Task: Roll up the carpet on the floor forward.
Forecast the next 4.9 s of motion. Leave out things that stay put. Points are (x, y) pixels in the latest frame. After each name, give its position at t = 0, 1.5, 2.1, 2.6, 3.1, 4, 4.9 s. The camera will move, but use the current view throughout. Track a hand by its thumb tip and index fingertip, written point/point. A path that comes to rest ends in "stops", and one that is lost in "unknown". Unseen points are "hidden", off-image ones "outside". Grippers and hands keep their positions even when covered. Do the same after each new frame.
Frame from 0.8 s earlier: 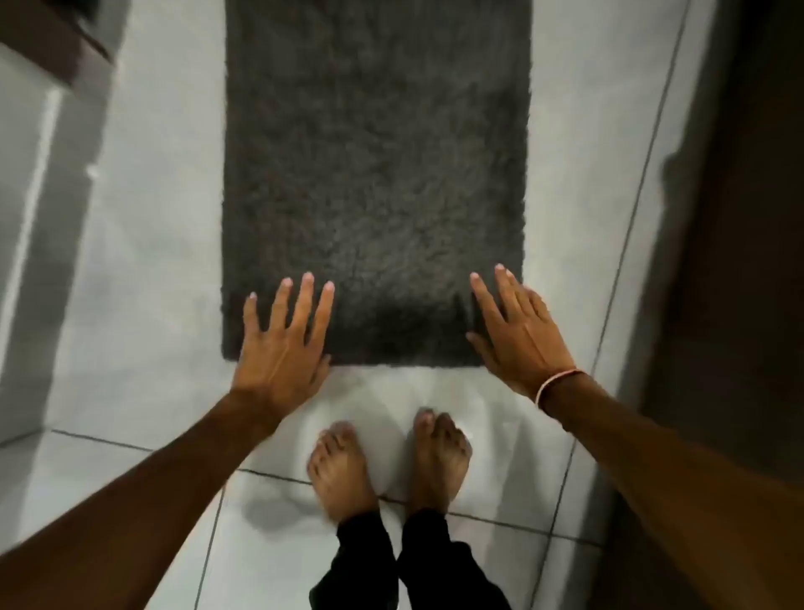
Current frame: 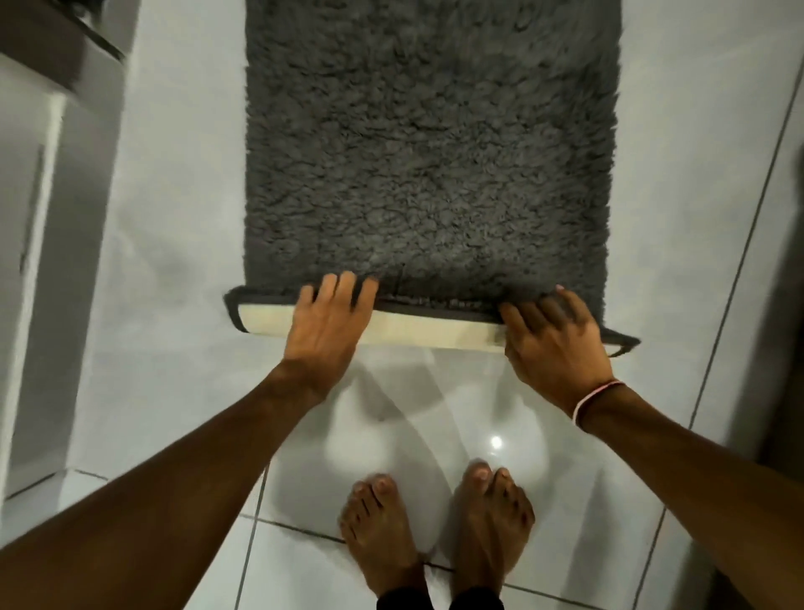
gray shaggy carpet with cream backing: (430, 157) (420, 214) (417, 270) (417, 247) (413, 252) (411, 260) (405, 336)
left hand: (333, 328)/(361, 280) (366, 404)/(353, 344) (347, 456)/(361, 397) (388, 409)/(358, 330) (344, 404)/(362, 337) (347, 353)/(355, 283) (359, 354)/(351, 287)
right hand: (522, 338)/(518, 309) (497, 390)/(513, 378) (501, 459)/(495, 413) (472, 387)/(495, 344) (499, 387)/(489, 342) (492, 351)/(488, 286) (476, 396)/(480, 332)

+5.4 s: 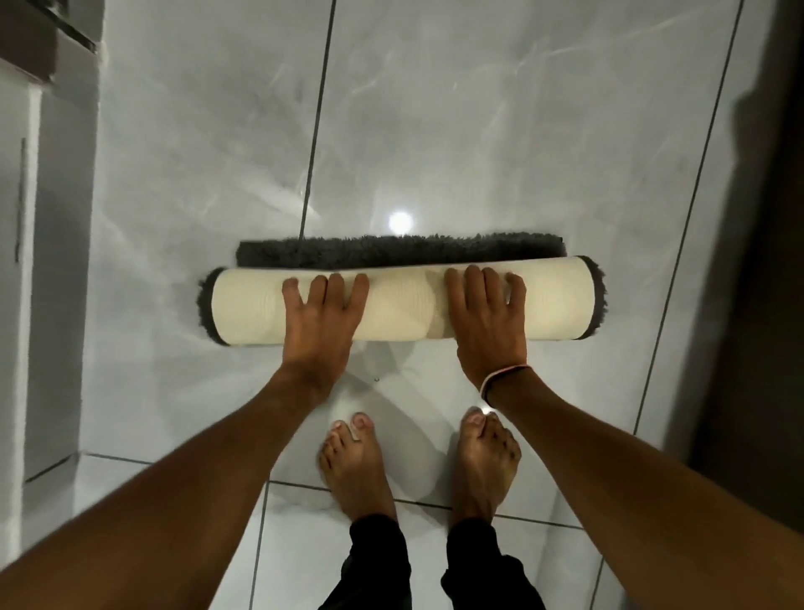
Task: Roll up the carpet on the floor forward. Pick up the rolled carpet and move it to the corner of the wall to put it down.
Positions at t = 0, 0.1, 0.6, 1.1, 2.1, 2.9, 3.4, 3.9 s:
gray shaggy carpet with cream backing: (402, 294) (404, 318) (402, 298) (407, 284) hidden hidden hidden hidden
left hand: (345, 347)/(354, 276) (348, 372)/(355, 303) (373, 358)/(391, 261) (396, 320)/(399, 255) unknown
right hand: (467, 334)/(459, 279) (465, 354)/(458, 300) (472, 314)/(521, 268) (542, 273)/(542, 321) unknown

